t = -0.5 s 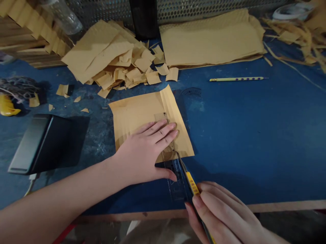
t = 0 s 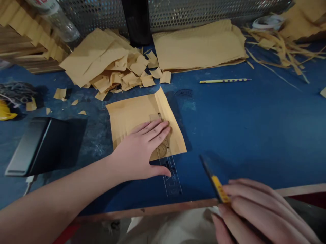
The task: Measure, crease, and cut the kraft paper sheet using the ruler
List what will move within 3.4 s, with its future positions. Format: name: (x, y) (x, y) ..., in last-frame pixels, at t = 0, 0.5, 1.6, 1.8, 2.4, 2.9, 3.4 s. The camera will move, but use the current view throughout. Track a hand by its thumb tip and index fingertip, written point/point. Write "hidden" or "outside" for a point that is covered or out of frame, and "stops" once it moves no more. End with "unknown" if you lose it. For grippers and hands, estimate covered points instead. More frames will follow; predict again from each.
creased kraft paper sheet: (144, 123) (144, 123) (144, 123) (144, 123) (144, 123) (168, 124) (168, 121)
clear plastic ruler: (166, 157) (163, 157) (166, 148) (163, 145) (161, 147) (168, 139) (159, 137)
yellow utility knife: (197, 166) (203, 146) (215, 125) (210, 126) (195, 141) (215, 151) (208, 149)
left hand: (173, 177)/(170, 129) (170, 174)/(169, 131) (164, 154)/(181, 130) (164, 154)/(178, 130) (166, 162)/(164, 139) (159, 167)/(162, 167) (150, 141)/(157, 134)

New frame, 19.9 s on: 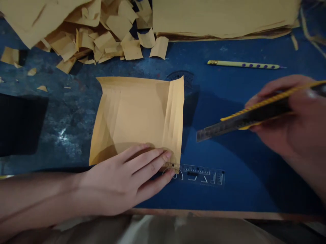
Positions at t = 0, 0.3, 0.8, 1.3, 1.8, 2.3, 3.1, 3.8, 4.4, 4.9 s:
creased kraft paper sheet: (139, 123) (139, 123) (139, 123) (139, 123) (139, 123) (139, 123) (135, 122) (140, 121) (151, 113) (138, 125)
clear plastic ruler: (174, 172) (178, 176) (186, 195) hidden hidden hidden (157, 173) (182, 183) (214, 202) (205, 212)
yellow utility knife: (265, 112) (266, 109) (233, 115) (244, 131) stops
small kraft paper corner piece: hidden (175, 161) (175, 161) (172, 159) (175, 163) (174, 163) (106, 110) hidden hidden hidden
left hand: (149, 182)/(173, 171) (150, 187)/(171, 176) (149, 181)/(174, 180) (161, 183)/(158, 164) (157, 174)/(168, 158) (162, 204)/(175, 194) (115, 119)/(118, 99) (95, 121)/(108, 107) (102, 131)/(125, 129) (137, 169)/(145, 159)
right hand: (280, 79)/(264, 96) (258, 78)/(269, 84) (228, 93)/(240, 78) (181, 172)/(180, 163) (186, 176)/(187, 174) (191, 184)/(191, 191) (161, 197)/(164, 182) (205, 203)/(190, 194) (219, 234)/(209, 201) outside/(184, 230)

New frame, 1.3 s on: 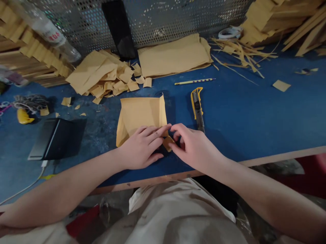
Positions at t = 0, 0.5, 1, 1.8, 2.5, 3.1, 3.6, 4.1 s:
creased kraft paper sheet: (142, 120) (142, 120) (142, 120) (140, 123) (143, 121) (148, 114) (142, 123) (142, 124)
clear plastic ruler: hidden hidden hidden (159, 148) (173, 145) (182, 137) (175, 135) (156, 141)
small kraft paper corner piece: (169, 143) (170, 144) (169, 141) (123, 119) hidden hidden hidden hidden
left hand: (162, 154)/(159, 146) (159, 151)/(164, 139) (163, 159)/(169, 149) (130, 119)/(130, 110) (120, 122)/(126, 114) (124, 125)/(136, 123) (146, 145)/(150, 141) (147, 149)/(151, 138)
right hand: (173, 144)/(170, 136) (176, 143)/(174, 138) (176, 142)/(176, 144) (165, 166)/(164, 152) (187, 151)/(178, 149) (188, 151)/(179, 136) (173, 161)/(170, 149) (145, 167)/(149, 156)

